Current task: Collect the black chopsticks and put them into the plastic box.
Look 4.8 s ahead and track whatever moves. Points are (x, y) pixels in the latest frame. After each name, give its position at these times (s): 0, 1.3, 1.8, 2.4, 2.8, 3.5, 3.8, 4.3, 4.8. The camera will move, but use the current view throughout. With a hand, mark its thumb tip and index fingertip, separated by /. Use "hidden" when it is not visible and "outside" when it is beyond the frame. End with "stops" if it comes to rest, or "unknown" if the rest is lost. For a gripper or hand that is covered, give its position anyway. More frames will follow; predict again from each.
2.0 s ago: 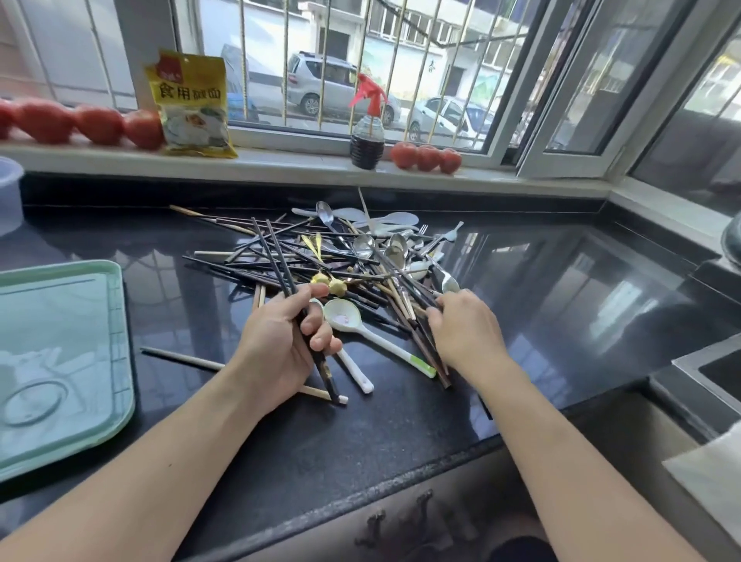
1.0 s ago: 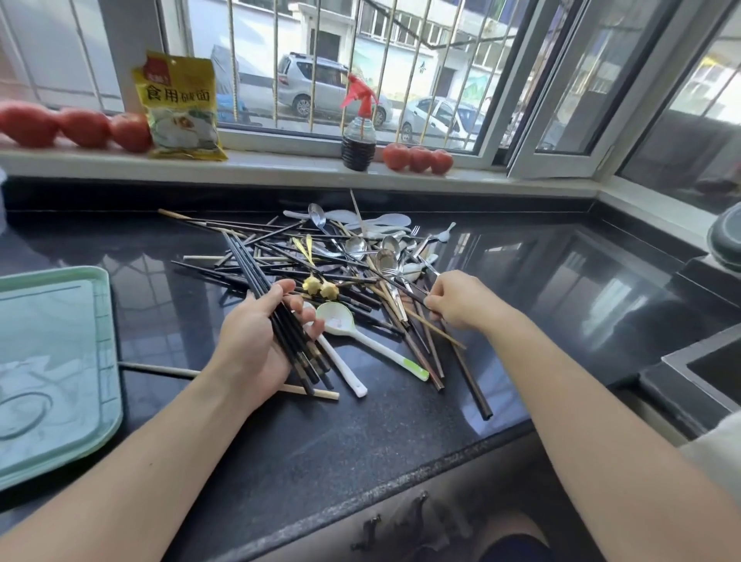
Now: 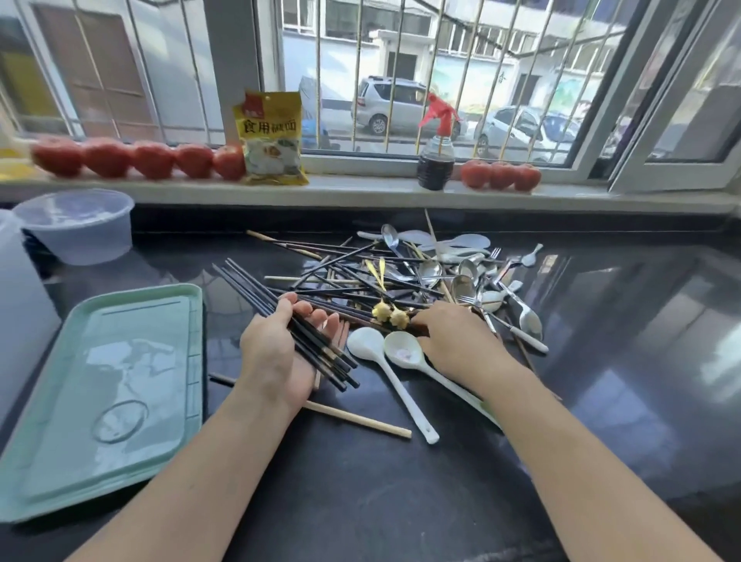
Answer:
bundle of black chopsticks: (289, 324) (280, 316) (290, 314) (236, 298) (238, 286) (222, 313) (238, 308) (269, 309) (262, 313)
black chopstick with gold band: hidden hidden hidden hidden hidden (298, 256) (339, 245) (279, 306) hidden
left hand: (291, 298)/(304, 295) (279, 292)/(291, 287) (287, 288)/(313, 287) (208, 262)/(223, 266) (241, 263)/(255, 277) (237, 287)/(244, 292) (251, 280)/(265, 278) (284, 286)/(296, 284) (275, 291)/(271, 303)
right hand: (421, 335)/(414, 330) (405, 298)/(406, 316) (372, 294)/(369, 315) (328, 262)/(310, 313) (404, 242)/(385, 251) (354, 290)/(342, 290) (347, 280)/(332, 285) (293, 329)/(302, 341) (418, 291)/(408, 291)

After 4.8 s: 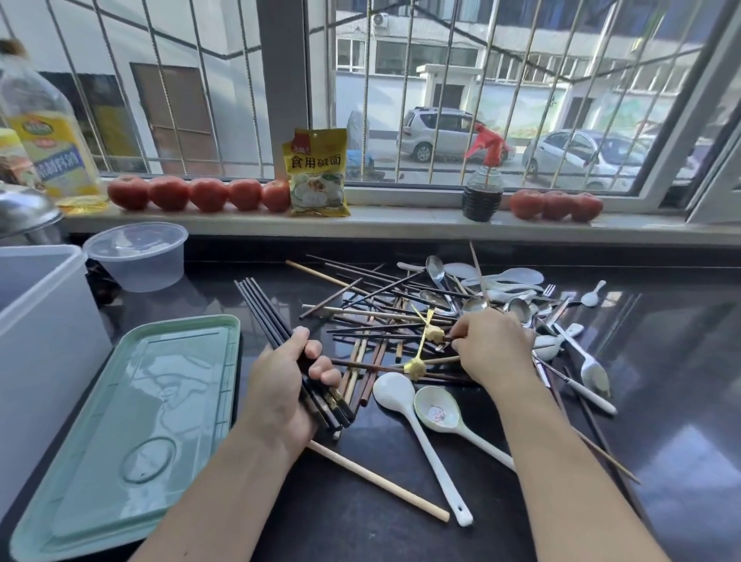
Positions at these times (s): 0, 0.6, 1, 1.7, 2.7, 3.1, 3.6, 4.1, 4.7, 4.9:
bundle of black chopsticks: (294, 351) (293, 353) (280, 356) (290, 352) (283, 348) (293, 353) (286, 351) (276, 348) (282, 346) (286, 346)
black chopstick with gold band: (399, 335) (320, 286) hidden hidden hidden hidden hidden hidden hidden hidden
black chopstick with gold band: hidden hidden hidden hidden (409, 286) (429, 282) (300, 327) hidden hidden hidden
black chopstick with gold band: hidden hidden hidden hidden hidden hidden hidden (367, 280) (424, 217) (427, 266)
left hand: (308, 329)/(303, 341) (303, 327)/(321, 323) (291, 327)/(302, 335) (304, 324)/(318, 330) (302, 326)/(307, 324) (307, 326)/(307, 332) (291, 320)/(323, 315) (284, 322)/(287, 334) (291, 320)/(288, 326) (295, 319)/(292, 326)
right hand: (460, 332)/(449, 331) (387, 310)/(371, 309) (397, 311)/(384, 315) (495, 277)/(488, 282) (464, 300)/(454, 305) (481, 310)/(481, 311) (343, 337)/(329, 337) (413, 267)/(394, 261) (448, 236)/(447, 240) (449, 280)/(448, 288)

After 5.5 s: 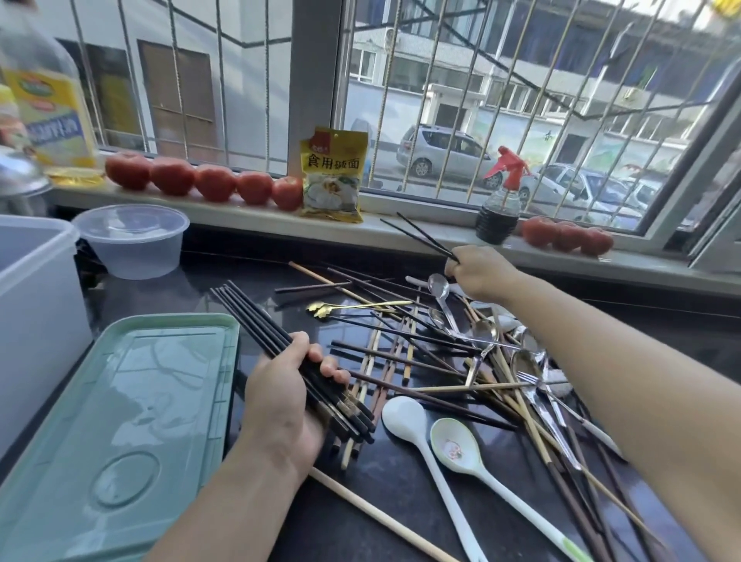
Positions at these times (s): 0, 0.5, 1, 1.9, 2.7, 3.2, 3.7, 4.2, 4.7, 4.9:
bundle of black chopsticks: (295, 359) (294, 358) (290, 362) (298, 363) (320, 355) (293, 367) (325, 367) (356, 371) stops
long metal spoon: (610, 404) (610, 404) (610, 404) (610, 404) (610, 404) (610, 404) (610, 404) (680, 414) outside outside
black chopstick with gold band: (431, 240) (391, 265) (410, 282) (412, 277) (343, 309) hidden hidden hidden hidden hidden
left hand: (308, 330)/(300, 335) (306, 328)/(296, 333) (307, 334)/(298, 337) (312, 338)/(305, 339) (345, 344)/(363, 335) (311, 336)/(321, 345) (361, 340)/(356, 356) (387, 356)/(379, 372) stops
right hand: (450, 264)/(455, 278) (420, 292)/(438, 301) (425, 314)/(432, 323) (429, 302)/(440, 314) (363, 359)/(368, 335) (357, 355)/(351, 388) (390, 339)/(367, 349) (584, 401)/(573, 374) (496, 435)/(499, 400) (466, 440)/(468, 393)

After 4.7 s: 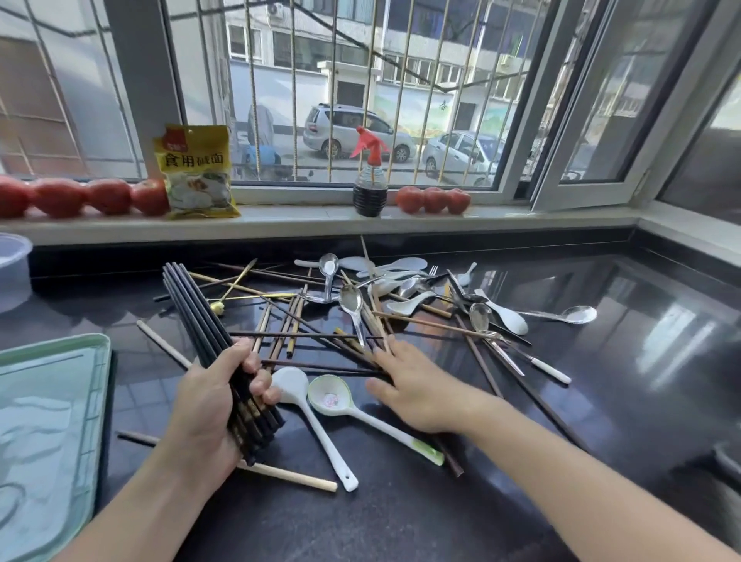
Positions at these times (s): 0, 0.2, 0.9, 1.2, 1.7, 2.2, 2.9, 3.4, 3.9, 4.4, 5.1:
bundle of black chopsticks: (220, 353) (220, 355) (218, 356) (215, 354) (208, 350) (171, 352) (169, 351) (166, 353) (170, 353) (110, 339) (85, 502)
white ceramic spoon: (313, 422) (313, 422) (313, 422) (313, 422) (313, 422) (313, 422) (313, 422) (313, 422) (313, 422) (273, 412) (340, 392)
white spoon with green tip: (370, 419) (370, 419) (370, 419) (370, 419) (370, 419) (370, 419) (370, 419) (370, 419) (370, 419) (368, 428) (388, 408)
long light wooden chopstick: (243, 465) (243, 465) (243, 465) (243, 465) (243, 465) (243, 465) (243, 465) (243, 465) (243, 465) (212, 452) (284, 376)
long dark brown chopstick: (538, 400) (538, 400) (515, 378) (445, 369) (431, 398) hidden hidden hidden hidden hidden hidden
left hand: (254, 337)/(242, 350) (252, 338)/(240, 351) (248, 339)/(238, 352) (247, 337)/(237, 347) (238, 334)/(231, 343) (200, 325)/(190, 339) (195, 329)/(188, 342) (190, 328)/(183, 344) (193, 327)/(188, 340) (160, 328)/(148, 340) (146, 469)/(132, 479)
right hand: (367, 379)/(375, 350) (337, 389)/(344, 351) (523, 399)/(517, 399) (447, 370)/(446, 361) (422, 333)/(393, 327) (393, 330)/(366, 324) (302, 304)/(309, 303) (254, 282)/(259, 275) (315, 282)/(321, 281) (247, 511)/(233, 449) (310, 460)/(302, 466)

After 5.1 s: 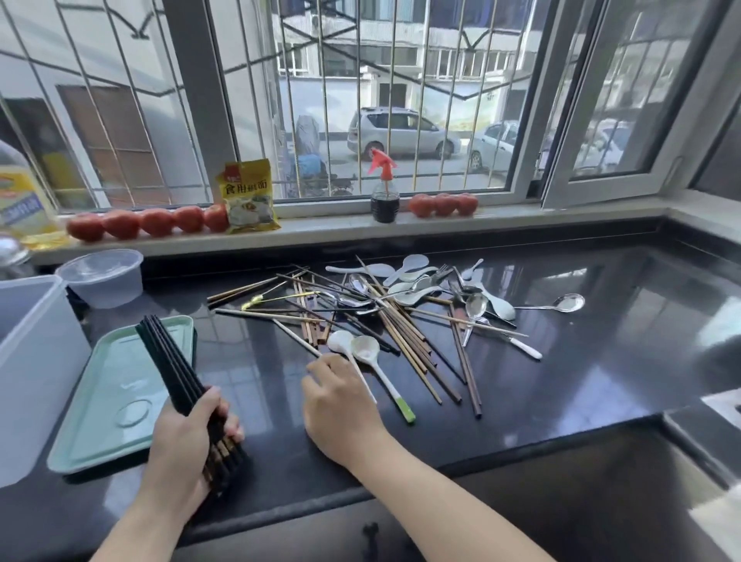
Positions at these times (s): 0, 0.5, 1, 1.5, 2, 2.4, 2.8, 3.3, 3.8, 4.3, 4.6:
bundle of black chopsticks: (189, 400) (197, 397) (207, 400) (113, 326) (176, 360) outside outside outside outside outside outside
clear plastic box with handle: (32, 365) (32, 365) (32, 365) (32, 365) (32, 365) (32, 365) outside (37, 407) outside stops
left hand: (219, 388)/(212, 390) (222, 387)/(214, 388) (231, 399)/(222, 394) (143, 351)/(130, 363) (196, 396)/(184, 408) outside outside outside (16, 274)/(17, 278) outside outside
right hand: (318, 396)/(315, 401) (319, 393)/(319, 396) (282, 396)/(278, 385) (278, 387)/(272, 378) (273, 384)/(264, 388) (73, 335)/(70, 331) outside/(4, 292) (66, 285)/(105, 255) (56, 236)/(50, 252) (34, 354)/(44, 352) (20, 251)/(18, 271)

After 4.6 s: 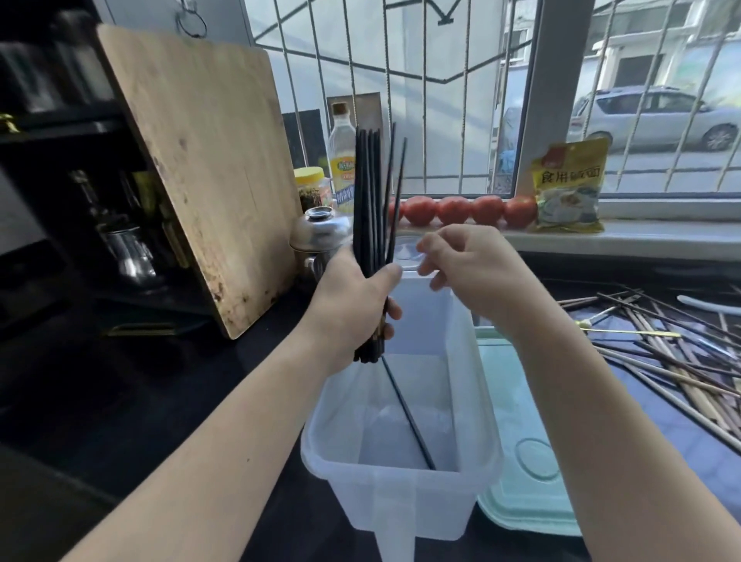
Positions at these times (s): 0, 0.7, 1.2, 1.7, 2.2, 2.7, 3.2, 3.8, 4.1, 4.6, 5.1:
bundle of black chopsticks: (370, 249) (343, 224) (377, 242) (377, 239) (365, 237) (404, 246) (373, 229) (384, 242) (406, 239) (346, 216) (262, 124)
black chopstick with gold band: hidden (410, 363) (408, 413) stops
black chopstick with gold band: hidden hidden hidden (491, 201) (435, 408) (402, 417) stops
black chopstick with gold band: hidden hidden hidden hidden hidden (419, 239) (443, 367) (407, 415) stops
black chopstick with gold band: hidden hidden hidden hidden hidden hidden hidden hidden (430, 216) (434, 320) (404, 413)
black chopstick with gold band: hidden hidden hidden hidden hidden hidden hidden hidden (383, 398) (383, 381) (379, 304)
left hand: (396, 261)/(390, 256) (369, 235)/(362, 238) (392, 261)/(387, 261) (399, 257)/(389, 260) (387, 247)/(378, 254) (425, 262)/(417, 256) (397, 245)/(386, 254) (399, 253)/(391, 257) (431, 254)/(419, 256) (371, 228)/(366, 242) (301, 118)/(295, 135)
right hand: (425, 234)/(415, 256) (388, 321)/(381, 300) (479, 226)/(468, 241) (484, 194)/(465, 208) (402, 342)/(419, 345) (415, 244)/(408, 257) (407, 313)/(412, 309) (446, 222)/(435, 233) (420, 240)/(412, 248) (419, 288)/(425, 297) (394, 244)/(376, 279)

